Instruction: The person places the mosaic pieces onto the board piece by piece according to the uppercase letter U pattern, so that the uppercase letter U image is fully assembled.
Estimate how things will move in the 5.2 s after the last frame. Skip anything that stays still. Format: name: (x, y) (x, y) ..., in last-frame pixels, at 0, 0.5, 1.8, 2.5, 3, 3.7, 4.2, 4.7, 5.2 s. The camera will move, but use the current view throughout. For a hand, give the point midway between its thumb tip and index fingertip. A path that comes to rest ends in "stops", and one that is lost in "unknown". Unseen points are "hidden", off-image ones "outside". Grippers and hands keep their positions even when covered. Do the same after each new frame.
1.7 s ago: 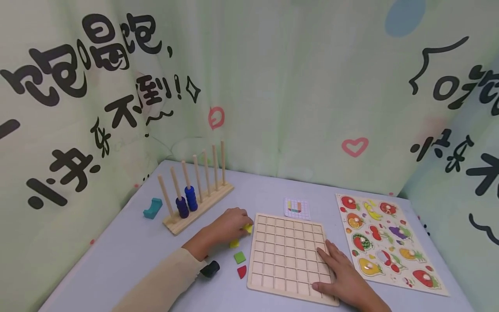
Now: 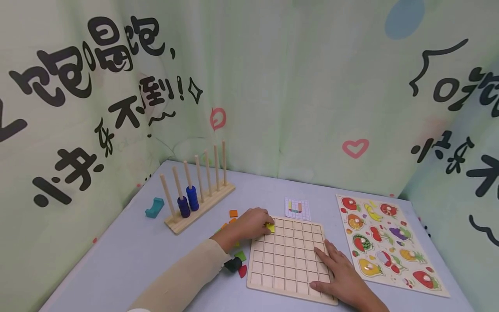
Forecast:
yellow square tile: (237, 245) (237, 245) (237, 245) (234, 242) (235, 243) (236, 242) (247, 239) (259, 238) (268, 238)
left hand: (279, 227) (279, 228) (246, 241) (244, 243) (244, 244) (246, 241) (257, 239) (269, 237) (276, 237)

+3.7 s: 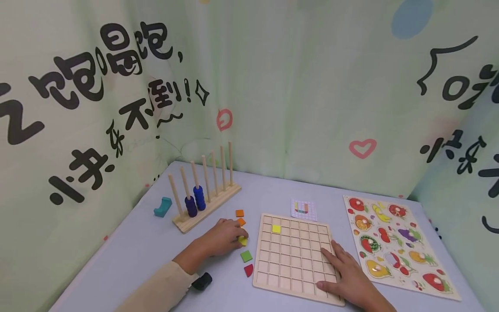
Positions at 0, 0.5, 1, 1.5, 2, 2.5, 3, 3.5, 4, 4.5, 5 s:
yellow square tile: (242, 241) (253, 239) (265, 237) (273, 238) stops
left hand: (252, 241) (262, 239) (274, 237) (282, 237) (285, 236) (284, 237) (284, 237) (270, 232) (258, 232) (251, 233) (251, 231)

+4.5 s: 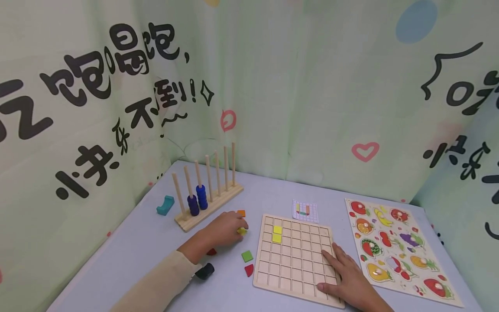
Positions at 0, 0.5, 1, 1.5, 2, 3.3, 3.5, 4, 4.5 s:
yellow square tile: (242, 231) (243, 231) (243, 232) (243, 233) (252, 236) (273, 244) (275, 245) stops
left hand: (252, 233) (252, 231) (251, 232) (251, 233) (260, 236) (281, 243) (282, 244) stops

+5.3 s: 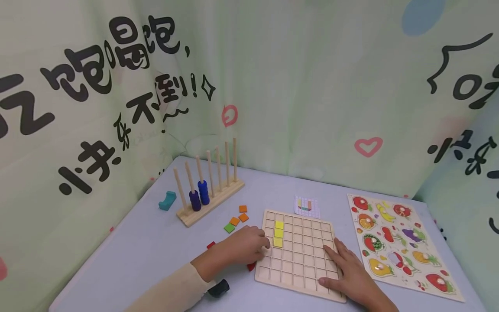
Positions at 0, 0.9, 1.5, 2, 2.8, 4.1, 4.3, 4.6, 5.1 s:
red quarter-circle tile: (251, 266) (252, 264) (246, 264) (245, 262) (248, 258) (271, 246) (274, 248) (277, 250) (278, 251)
left hand: (272, 250) (259, 265) (255, 265) (256, 265) (260, 262) (281, 251) (284, 252) (287, 254) (288, 254)

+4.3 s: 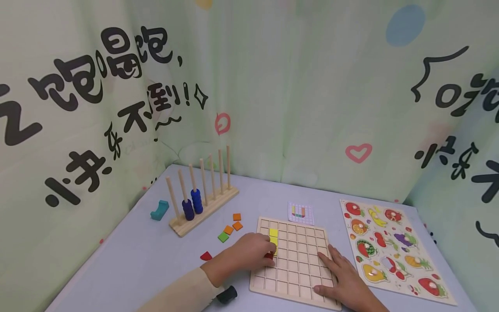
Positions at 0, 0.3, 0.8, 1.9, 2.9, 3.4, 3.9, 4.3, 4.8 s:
green square tile: (245, 259) (245, 259) (245, 259) (245, 259) (243, 257) (245, 253) (260, 256) (272, 258) (280, 260)
left hand: (279, 259) (282, 261) (282, 262) (260, 252) (251, 256) (254, 253) (268, 256) (280, 259) (288, 260)

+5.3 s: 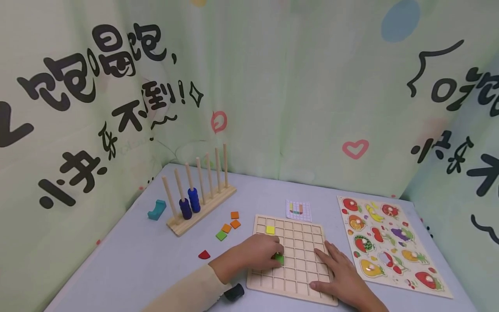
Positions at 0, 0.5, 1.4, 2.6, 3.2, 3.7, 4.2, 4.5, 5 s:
green square tile: (221, 235) (221, 235) hidden (220, 235) (219, 235) (220, 236) (230, 239) (243, 242) (256, 247)
left hand: (287, 259) (286, 260) (258, 241) (230, 236) (229, 237) (230, 238) (239, 240) (251, 244) (264, 248)

